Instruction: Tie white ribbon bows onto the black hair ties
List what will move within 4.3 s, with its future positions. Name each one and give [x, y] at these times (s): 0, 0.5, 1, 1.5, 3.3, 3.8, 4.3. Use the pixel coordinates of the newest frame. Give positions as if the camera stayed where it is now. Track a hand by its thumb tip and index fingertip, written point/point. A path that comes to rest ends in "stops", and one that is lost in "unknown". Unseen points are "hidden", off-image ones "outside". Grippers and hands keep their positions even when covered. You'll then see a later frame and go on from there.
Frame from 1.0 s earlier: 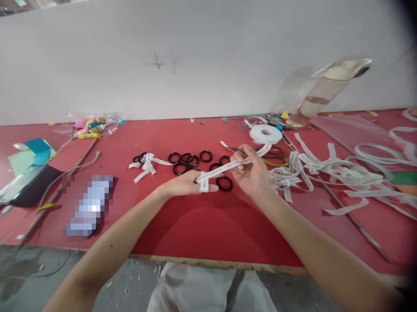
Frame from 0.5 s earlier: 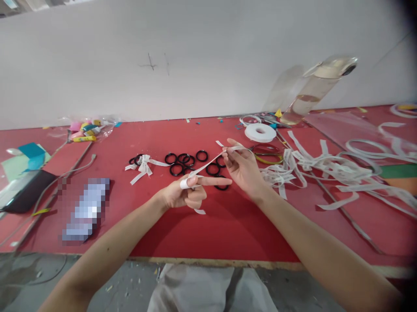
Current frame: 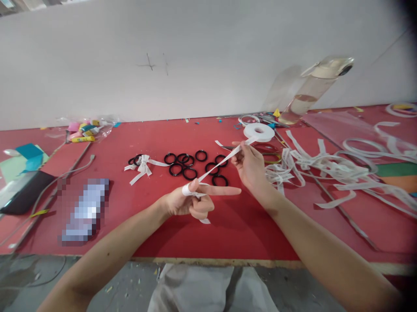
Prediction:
white printed ribbon strip: [207, 173] [201, 170] [197, 168] [199, 178] [191, 164] [244, 147] [204, 190]
left hand: [197, 179]/[243, 200] [181, 151]/[218, 161] [181, 149]/[208, 156] [200, 168]/[235, 195] [206, 183]/[239, 185] [212, 192]/[247, 198] [182, 153]/[218, 155]
right hand: [240, 141]/[233, 145] [233, 143]/[225, 146] [227, 147]/[224, 144] [218, 157]/[215, 151] [212, 106]/[213, 97] unknown

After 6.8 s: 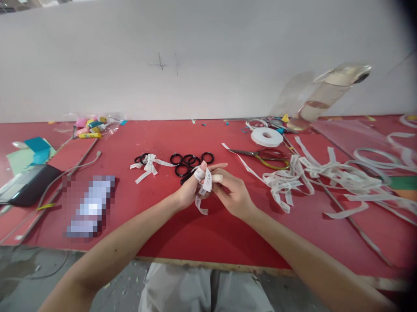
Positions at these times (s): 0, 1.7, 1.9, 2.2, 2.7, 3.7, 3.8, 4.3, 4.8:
white printed ribbon strip: [204, 181] [207, 179] [204, 180] [203, 178] [195, 175] [213, 214] [214, 209] [213, 202] [202, 182]
black hair tie: hidden hidden hidden hidden hidden [198, 186] [200, 185] [206, 188] [213, 170]
right hand: [211, 182]/[204, 187] [209, 191]/[200, 186] [207, 197]/[198, 191] [202, 187]/[203, 180] [198, 194]/[203, 165] [201, 196]/[197, 194] [206, 191]/[203, 192] [212, 183]/[207, 180] [222, 180]/[217, 176]

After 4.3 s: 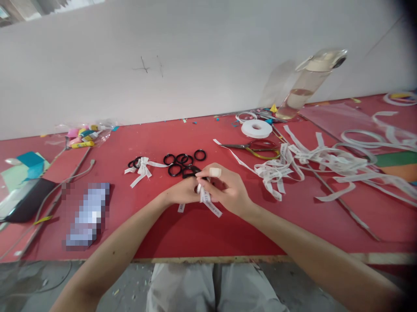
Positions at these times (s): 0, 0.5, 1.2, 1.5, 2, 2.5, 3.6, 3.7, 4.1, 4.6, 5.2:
white printed ribbon strip: [206, 198] [193, 180] [189, 178] [190, 175] [190, 176] [187, 179] [185, 176] [185, 177] [182, 176] [178, 171] [181, 176]
black hair tie: [197, 185] [202, 168] [197, 161] [201, 163] [196, 167] [192, 167] [198, 167] [198, 167] [192, 167] [189, 165] [187, 164]
left hand: [214, 200]/[205, 196] [202, 175]/[203, 181] [191, 163]/[210, 163] [198, 167]/[204, 166] [199, 173]/[210, 158] [190, 160]/[209, 164] [190, 160]/[196, 170] [190, 160]/[199, 165] [176, 152]/[203, 155] [166, 147]/[194, 144] [181, 158]/[191, 139]
right hand: [201, 180]/[196, 178] [210, 177]/[204, 173] [200, 181]/[202, 179] [196, 181]/[199, 181] [195, 183]/[197, 184] [192, 200]/[201, 207] [195, 188]/[194, 191] [194, 188]/[194, 190] [194, 189]/[195, 192] [198, 185]/[197, 188] [196, 205]/[204, 212]

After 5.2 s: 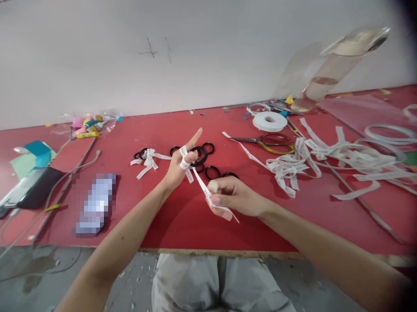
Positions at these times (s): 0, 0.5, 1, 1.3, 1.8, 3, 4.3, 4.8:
white printed ribbon strip: [192, 168] [186, 158] [181, 155] [190, 163] [201, 166] [195, 163] [195, 168] [197, 167]
black hair tie: [197, 156] [187, 149] [186, 147] [199, 158] [214, 164] [211, 161] [213, 166] [213, 166]
left hand: [192, 149]/[201, 130] [179, 130]/[194, 124] [171, 125]/[197, 129] [194, 139]/[202, 134] [225, 168]/[212, 132] [209, 153]/[209, 136] [207, 163]/[215, 138] [213, 159]/[214, 136]
right hand: [208, 199]/[215, 206] [210, 172]/[217, 181] [205, 181]/[210, 187] [200, 186]/[199, 181] [206, 171]/[209, 179] [207, 170]/[203, 171] [208, 174]/[204, 177] [205, 172]/[209, 182]

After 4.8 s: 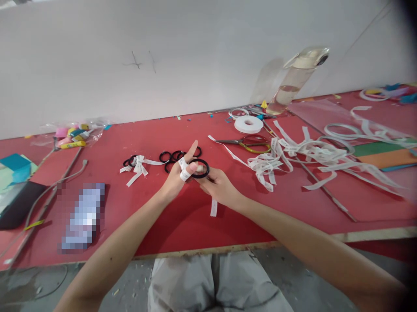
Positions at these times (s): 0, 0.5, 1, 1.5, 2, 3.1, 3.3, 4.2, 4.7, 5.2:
white printed ribbon strip: [185, 171] [191, 179] [188, 177] [187, 176] [189, 177] [192, 174] [192, 174] [194, 173] [191, 176] [194, 179]
black hair tie: [199, 168] [202, 174] [200, 173] [198, 172] [202, 174] [201, 171] [202, 168] [207, 169] [208, 173] [210, 171]
left hand: [197, 162]/[199, 141] [211, 190]/[202, 143] [210, 186]/[198, 143] [208, 184]/[198, 146] [210, 186]/[202, 146] [202, 178]/[202, 146] [195, 176]/[201, 145] [195, 175]/[201, 145] [206, 187]/[212, 165] [201, 182]/[204, 164]
right hand: [192, 175]/[197, 184] [193, 184]/[191, 186] [195, 180]/[198, 186] [192, 179]/[190, 182] [193, 181]/[189, 182] [196, 169]/[201, 175] [193, 171]/[197, 164] [194, 173]/[201, 171] [193, 177]/[201, 178] [197, 180]/[209, 180]

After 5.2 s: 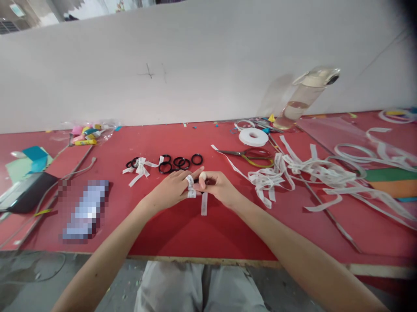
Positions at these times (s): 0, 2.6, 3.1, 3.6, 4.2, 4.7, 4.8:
white printed ribbon strip: [192, 186] [194, 176] [194, 176] [198, 178] [191, 167] [192, 170] [194, 171]
black hair tie: [208, 180] [202, 180] [202, 179] [203, 177] [195, 164] [189, 167] [189, 168]
right hand: [193, 187]/[205, 188] [195, 176]/[204, 178] [196, 176]/[205, 179] [198, 174]/[201, 171] [203, 167]/[201, 159] [198, 171]/[198, 169] [199, 170]/[195, 169]

